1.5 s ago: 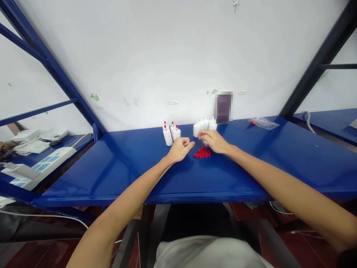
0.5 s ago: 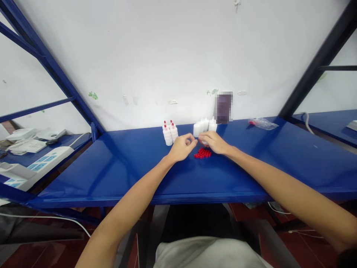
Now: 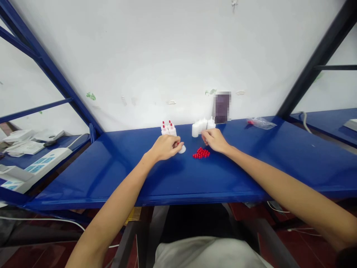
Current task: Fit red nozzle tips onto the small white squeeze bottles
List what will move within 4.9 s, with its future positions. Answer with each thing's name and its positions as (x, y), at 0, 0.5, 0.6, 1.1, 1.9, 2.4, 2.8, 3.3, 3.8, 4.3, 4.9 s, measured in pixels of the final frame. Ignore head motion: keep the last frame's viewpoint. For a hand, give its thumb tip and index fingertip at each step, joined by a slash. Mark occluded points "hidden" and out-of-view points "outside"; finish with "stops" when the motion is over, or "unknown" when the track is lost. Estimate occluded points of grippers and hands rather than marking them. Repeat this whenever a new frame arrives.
small white squeeze bottle: (182, 149) (169, 153) stops
small white squeeze bottle: hidden hidden hidden (204, 139) (201, 141) (199, 144) (194, 142) (166, 148) (172, 148) (166, 145) (199, 141)
red nozzle tip: (178, 144) (167, 148) stops
red nozzle tip: hidden hidden hidden hidden (195, 147) (192, 143) (188, 138) (163, 144) (170, 142) (165, 143) (179, 140)
left hand: (182, 144)/(176, 149) (172, 148)/(164, 150) (174, 145)/(167, 149) (198, 159)/(197, 154) (196, 148)/(196, 147) (194, 146)/(196, 145) (188, 140)/(189, 140) (164, 145)/(165, 146) (170, 145)/(171, 148) (166, 145)/(165, 148) (191, 138)/(191, 138)
right hand: (201, 132)/(205, 142) (198, 135)/(203, 144) (198, 135)/(204, 144) (199, 129)/(201, 139) (197, 137)/(199, 146) (191, 144)/(198, 150) (188, 138)/(192, 146) (192, 134)/(204, 143) (190, 137)/(202, 146) (190, 138)/(202, 146) (195, 131)/(194, 140)

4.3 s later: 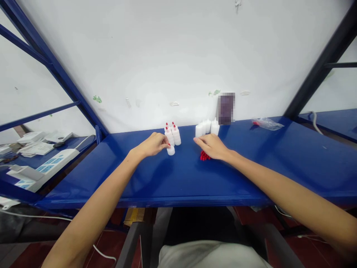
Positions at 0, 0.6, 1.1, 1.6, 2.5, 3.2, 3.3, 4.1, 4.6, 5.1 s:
small white squeeze bottle: (170, 147) (203, 143) (203, 143) (202, 143) (203, 146) (170, 144) (170, 146) (202, 149) (200, 146) (169, 136)
red nozzle tip: (168, 144) (182, 142) (197, 139) (196, 140) hidden (169, 139) (169, 141) hidden hidden (167, 131)
left hand: (170, 146)/(169, 149) (195, 139)/(195, 139) (199, 142)/(199, 134) (197, 143)/(198, 141) (199, 149)/(201, 147) (170, 142)/(171, 142) (170, 143)/(172, 142) (198, 147)/(200, 143) (194, 141)/(193, 142) (167, 133)/(165, 134)
right hand: (194, 139)/(206, 147) (199, 132)/(198, 141) (198, 134)/(201, 144) (197, 137)/(201, 146) (196, 146)/(199, 149) (198, 137)/(198, 143) (199, 136)/(200, 144) (195, 146)/(195, 145) (196, 141)/(193, 138) (215, 126)/(212, 126)

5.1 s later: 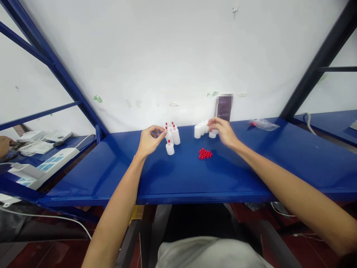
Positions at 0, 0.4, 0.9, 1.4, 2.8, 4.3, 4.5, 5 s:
small white squeeze bottle: (213, 131) (213, 131) (213, 131) (212, 129) (207, 137) (204, 140) stops
red nozzle tip: hidden hidden hidden hidden hidden (196, 140) (198, 140) (183, 131)
left hand: (166, 133)/(165, 133) (171, 138)/(171, 136) (168, 136)/(168, 134) (194, 148)/(187, 155) (199, 154)/(206, 147) (198, 140)/(197, 138) (198, 141)/(198, 139) (203, 144)/(202, 142)
right hand: (213, 126)/(210, 126) (224, 120)/(220, 119) (216, 118)/(215, 117) (214, 120)/(214, 121) (204, 135)/(202, 137) (201, 142)/(198, 143) (198, 140)/(199, 144) (194, 139)/(201, 147)

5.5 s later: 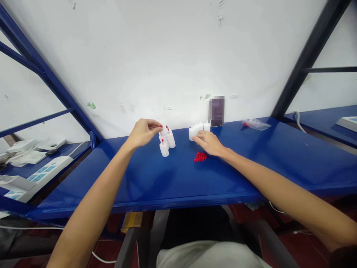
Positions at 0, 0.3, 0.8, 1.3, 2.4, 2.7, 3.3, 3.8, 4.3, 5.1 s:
small white squeeze bottle: (163, 135) (163, 140) (199, 145) (198, 146) (195, 146) (189, 148) (199, 143) (196, 147) (196, 146) (174, 156)
red nozzle tip: (161, 127) (161, 134) hidden hidden hidden (185, 147) hidden hidden hidden (173, 150)
left hand: (165, 130)/(164, 130) (163, 138)/(163, 138) (187, 139)/(187, 136) (193, 145)/(197, 141) (194, 147)/(194, 145) (186, 148)/(185, 148) (192, 146)/(193, 143) (192, 149)/(200, 140) (193, 148)/(200, 137) (174, 152)/(177, 149)
right hand: (192, 137)/(201, 146) (192, 138)/(202, 147) (194, 135)/(196, 149) (191, 142)/(195, 151) (188, 144)/(190, 147) (188, 142)/(191, 147) (195, 138)/(196, 146) (191, 147)/(194, 151) (192, 143)/(192, 149) (196, 139)/(194, 143)

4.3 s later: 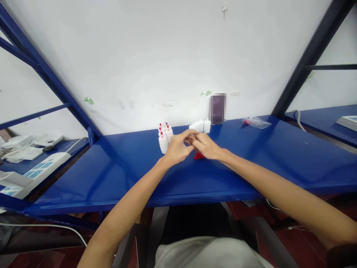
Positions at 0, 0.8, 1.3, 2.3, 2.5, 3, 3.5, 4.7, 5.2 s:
small white squeeze bottle: (196, 144) (173, 154) (173, 153) (173, 153) (173, 153) (173, 149) stops
small white squeeze bottle: hidden hidden (198, 143) (176, 137) (172, 145) hidden hidden (200, 138) (201, 141)
left hand: (193, 145)/(200, 134) (173, 149)/(176, 147) (194, 139)/(191, 132) (175, 138)/(173, 138) (170, 144)/(169, 145) (177, 146)/(176, 141) (204, 160)/(194, 156) (205, 158)/(195, 156) (198, 154)/(193, 156)
right hand: (191, 140)/(191, 146) (195, 136)/(194, 140) (193, 133)/(188, 138) (192, 135)/(189, 137) (194, 134)/(192, 137) (202, 134)/(195, 135) (201, 133)/(200, 140) (196, 134)/(195, 140) (196, 136)/(194, 141)

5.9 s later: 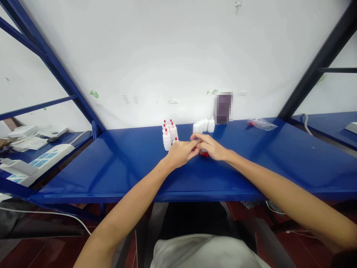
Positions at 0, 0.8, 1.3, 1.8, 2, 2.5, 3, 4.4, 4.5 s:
small white squeeze bottle: (202, 147) (187, 139) (176, 138) (202, 145) (202, 147) (201, 142) (205, 133) (184, 137) (181, 129)
red nozzle tip: hidden hidden (175, 134) hidden hidden hidden hidden (185, 141) (183, 131)
left hand: (198, 148)/(195, 150) (189, 136)/(180, 143) (180, 136)/(170, 142) (200, 144)/(196, 147) (200, 148)/(197, 147) (199, 148)/(197, 148) (204, 155)/(198, 154) (188, 160)/(181, 168) (189, 160)/(185, 166)
right hand: (198, 146)/(195, 145) (196, 137)/(190, 135) (194, 138)/(191, 138) (199, 142)/(192, 135) (198, 146)/(190, 138) (197, 146)/(192, 137) (202, 138)/(206, 127) (185, 139)/(187, 141) (182, 132)/(185, 135)

